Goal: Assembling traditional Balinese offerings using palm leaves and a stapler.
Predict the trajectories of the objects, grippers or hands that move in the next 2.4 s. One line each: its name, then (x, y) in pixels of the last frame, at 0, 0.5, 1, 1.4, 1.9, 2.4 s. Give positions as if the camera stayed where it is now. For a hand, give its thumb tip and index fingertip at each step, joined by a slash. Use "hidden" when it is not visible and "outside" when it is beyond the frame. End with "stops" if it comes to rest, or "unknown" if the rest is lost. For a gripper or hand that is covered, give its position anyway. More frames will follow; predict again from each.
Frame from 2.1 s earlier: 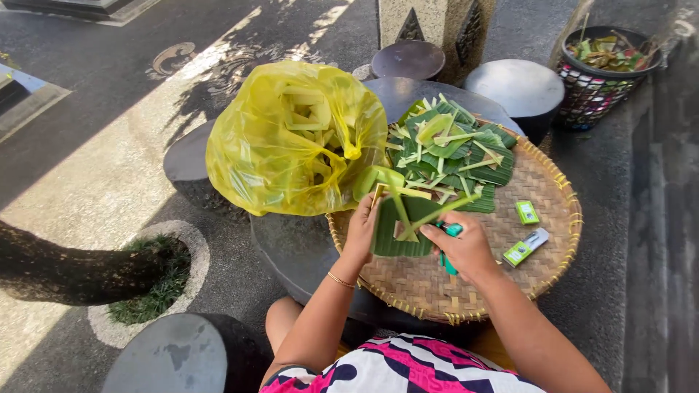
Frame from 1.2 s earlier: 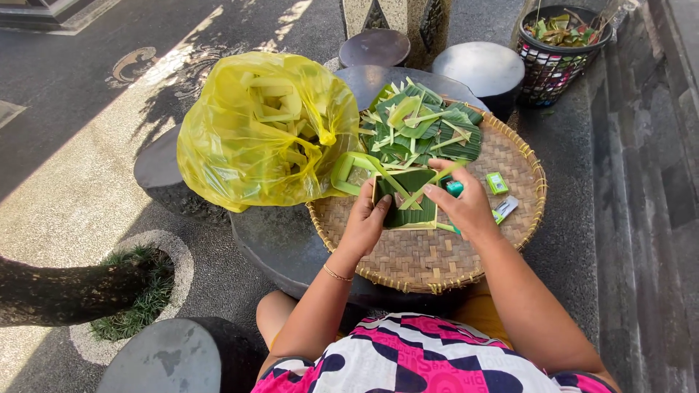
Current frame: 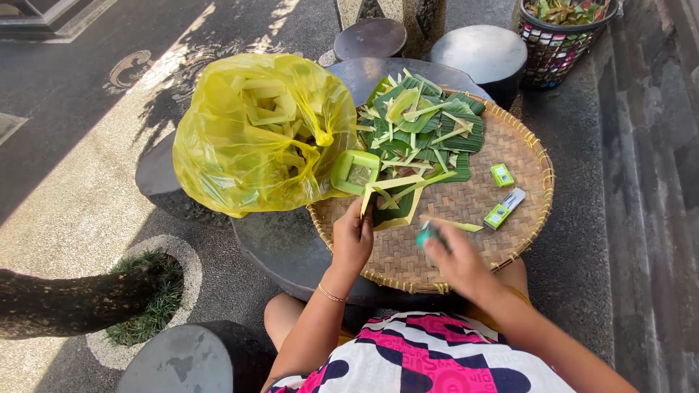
teal stapler: (429, 236) (428, 207) (435, 202) (428, 193) (419, 201) (424, 188)
dark green leaf offering tray: (393, 203) (400, 205) (399, 210) (408, 210) (411, 218) (417, 204)
left hand: (367, 207)/(377, 200) (382, 218)/(389, 194) (381, 213)/(391, 207) (391, 215)/(390, 191) (390, 204)/(397, 189) (411, 210)/(394, 182)
right hand: (426, 242)/(418, 219) (421, 210)/(426, 202) (424, 210)/(427, 173) (420, 201)/(428, 181) (418, 219)/(411, 183) (419, 196)/(428, 176)

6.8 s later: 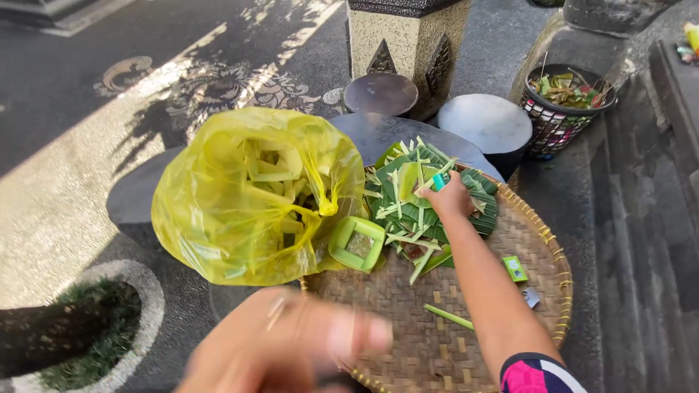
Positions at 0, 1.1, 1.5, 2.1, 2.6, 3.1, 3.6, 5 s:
teal stapler: (440, 182) (457, 307) (476, 309) (489, 302) (488, 309) (466, 314) (430, 295) (422, 332)
light green square palm leaf frame: (357, 243) (357, 243) (363, 245) (369, 266) (375, 272) (366, 267) (383, 275) (385, 305)
yellow-green banana leaf piece with palm strips: (415, 182) (419, 323) (433, 307) (444, 294) (446, 301) (416, 309) (398, 314) (396, 345)
right hand: (422, 190)/(450, 174) (429, 317)/(441, 302) (450, 311)/(461, 300) (462, 300)/(475, 294) (459, 308)/(474, 302) (434, 317)/(447, 302) (409, 306)/(421, 287) (408, 337)/(422, 326)

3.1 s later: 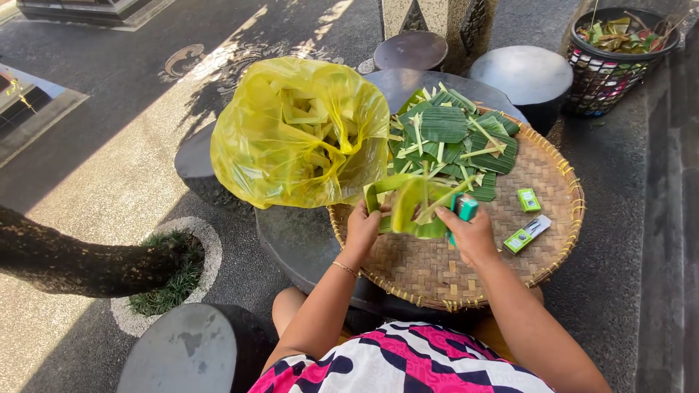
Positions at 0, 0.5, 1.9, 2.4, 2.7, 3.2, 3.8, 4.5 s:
teal stapler: (464, 210) (434, 197) (426, 226) (427, 209) (439, 222) (434, 202) (422, 203) (417, 205)
light green square palm leaf frame: (389, 202) (403, 207) (405, 233) (412, 229) (407, 225) (395, 223) (411, 221) (415, 223)
yellow-green banana leaf piece with palm strips: (422, 207) (406, 210) (404, 235) (413, 230) (407, 226) (394, 222) (411, 227) (415, 230)
left hand: (378, 213)/(382, 204) (381, 197)/(386, 197) (389, 229)/(389, 217) (397, 218)/(402, 213) (391, 215)/(395, 213) (378, 212)/(378, 204) (391, 220)/(395, 200) (397, 211)/(397, 198)
right hand: (436, 212)/(449, 202) (416, 206)/(428, 192) (414, 227)/(428, 224) (421, 217)/(421, 188) (431, 205)/(427, 197) (429, 214)/(433, 182) (416, 210)/(427, 193) (412, 217)/(420, 190)

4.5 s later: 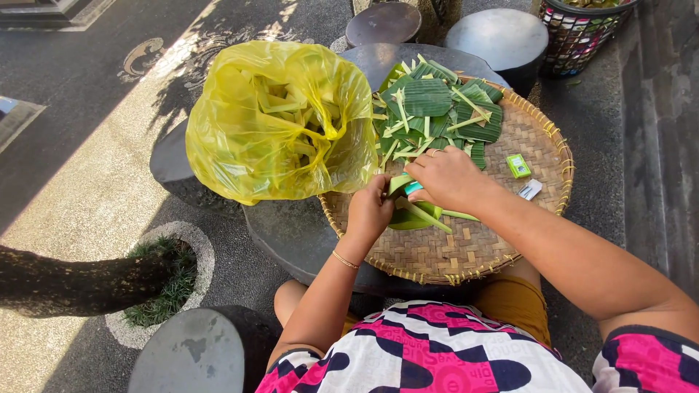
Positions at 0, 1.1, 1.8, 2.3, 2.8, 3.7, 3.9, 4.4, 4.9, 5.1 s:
teal stapler: (414, 188) outside outside (656, 212) (451, 111) (454, 174) (443, 215) (472, 194) stops
light green square palm leaf frame: (411, 204) outside outside hidden hidden hidden hidden hidden hidden hidden
yellow-green banana leaf piece with palm strips: (413, 214) outside outside hidden hidden hidden hidden hidden hidden hidden
green banana leaf piece with brown and cream strips: hidden hidden hidden hidden hidden (396, 182) (405, 186) (443, 175) stops
left hand: (393, 196)/(392, 182) (385, 222)/(383, 203) (364, 219)/(363, 201) (377, 212)/(378, 200) (381, 211)/(382, 197) (389, 186)/(383, 186) (398, 187)/(390, 187) (301, 80)/(298, 75) (293, 70)/(290, 74) (300, 105)/(286, 93)
right hand: (409, 200)/(415, 171) outside outside (636, 196)/(645, 189) (463, 117)/(453, 97) (451, 143)/(436, 144) (432, 191)/(428, 184) (454, 184)/(456, 180) (453, 188)/(456, 181) (456, 182)/(465, 190)

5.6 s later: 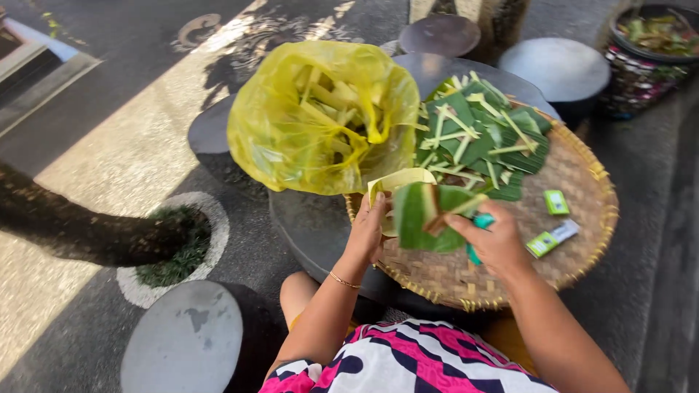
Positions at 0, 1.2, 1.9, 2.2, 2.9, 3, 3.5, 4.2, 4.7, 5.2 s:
teal stapler: (479, 233) (460, 257) (446, 224) (446, 224) (451, 202) (447, 202) (429, 218) (518, 205) (485, 197) (481, 124)
green banana leaf piece with brown and cream strips: (433, 216) (399, 203) (411, 227) (412, 225) (421, 219) (421, 228) (426, 238) (470, 223) (445, 224) (443, 246)
pale square palm leaf frame: (393, 193) (396, 201) (411, 217) (412, 219) (420, 214) (420, 222) (422, 229) (470, 221) (445, 222) (443, 244)
left hand: (376, 191)/(383, 188) (388, 214)/(385, 202) (396, 228)/(399, 213) (390, 220)/(398, 217) (394, 217)/(391, 208) (396, 215)/(395, 206) (418, 228)/(416, 215) (413, 228)/(411, 212) (390, 214)/(369, 186) (394, 215)/(392, 198)
right hand: (440, 217)/(460, 220) (439, 239)/(442, 220) (431, 234)/(442, 206) (434, 225)/(443, 206) (440, 215)/(446, 184) (432, 217)/(438, 179) (429, 225)/(436, 206) (496, 212)/(500, 201) (464, 206)/(472, 199) (472, 130)/(481, 131)

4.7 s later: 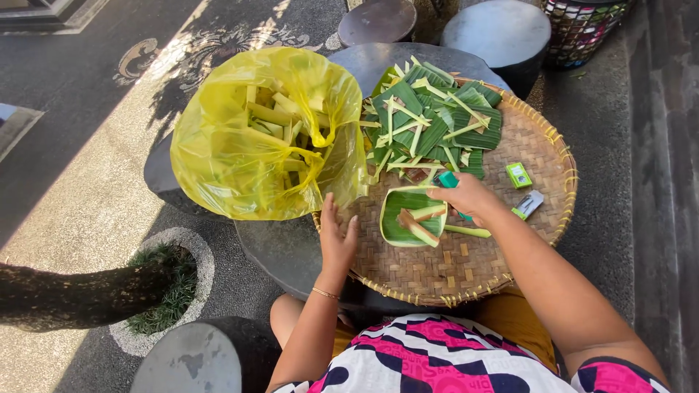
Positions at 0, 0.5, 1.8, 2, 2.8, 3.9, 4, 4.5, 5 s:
teal stapler: (450, 183) (436, 109) (428, 186) (439, 182) (451, 180) (448, 181) (448, 179) (453, 179) (510, 191)
yellow plastic bag of palm leaf frames: (268, 134) (268, 134) (268, 134) (268, 134) (284, 121) (288, 125) (288, 123) (290, 128) (282, 132)
green banana leaf piece with brown and cream strips: (414, 218) (414, 241) stops
pale square palm leaf frame: (414, 216) (414, 239) stops
dark green banana leaf piece with long palm strips: hidden (453, 113) (391, 179) (399, 178) (409, 179) (408, 179) (407, 176) (411, 178) (470, 170)
pale square palm leaf frame: hidden hidden hidden hidden hidden hidden hidden (286, 190) (377, 209)
left hand: (356, 219)/(330, 194) (359, 220)/(354, 203) (379, 179)/(381, 178) (386, 180)/(386, 177) (281, 184)/(267, 194) (224, 146)/(219, 148) (228, 139)/(223, 142) (280, 199)/(272, 189) (371, 224)/(379, 218)
right hand: (430, 197)/(439, 188) (428, 117)/(437, 116) (402, 192)/(407, 175) (414, 186)/(422, 176) (432, 183)/(437, 179) (430, 184)/(434, 176) (430, 183)/(434, 175) (434, 181)/(442, 170) (488, 179)/(497, 168)

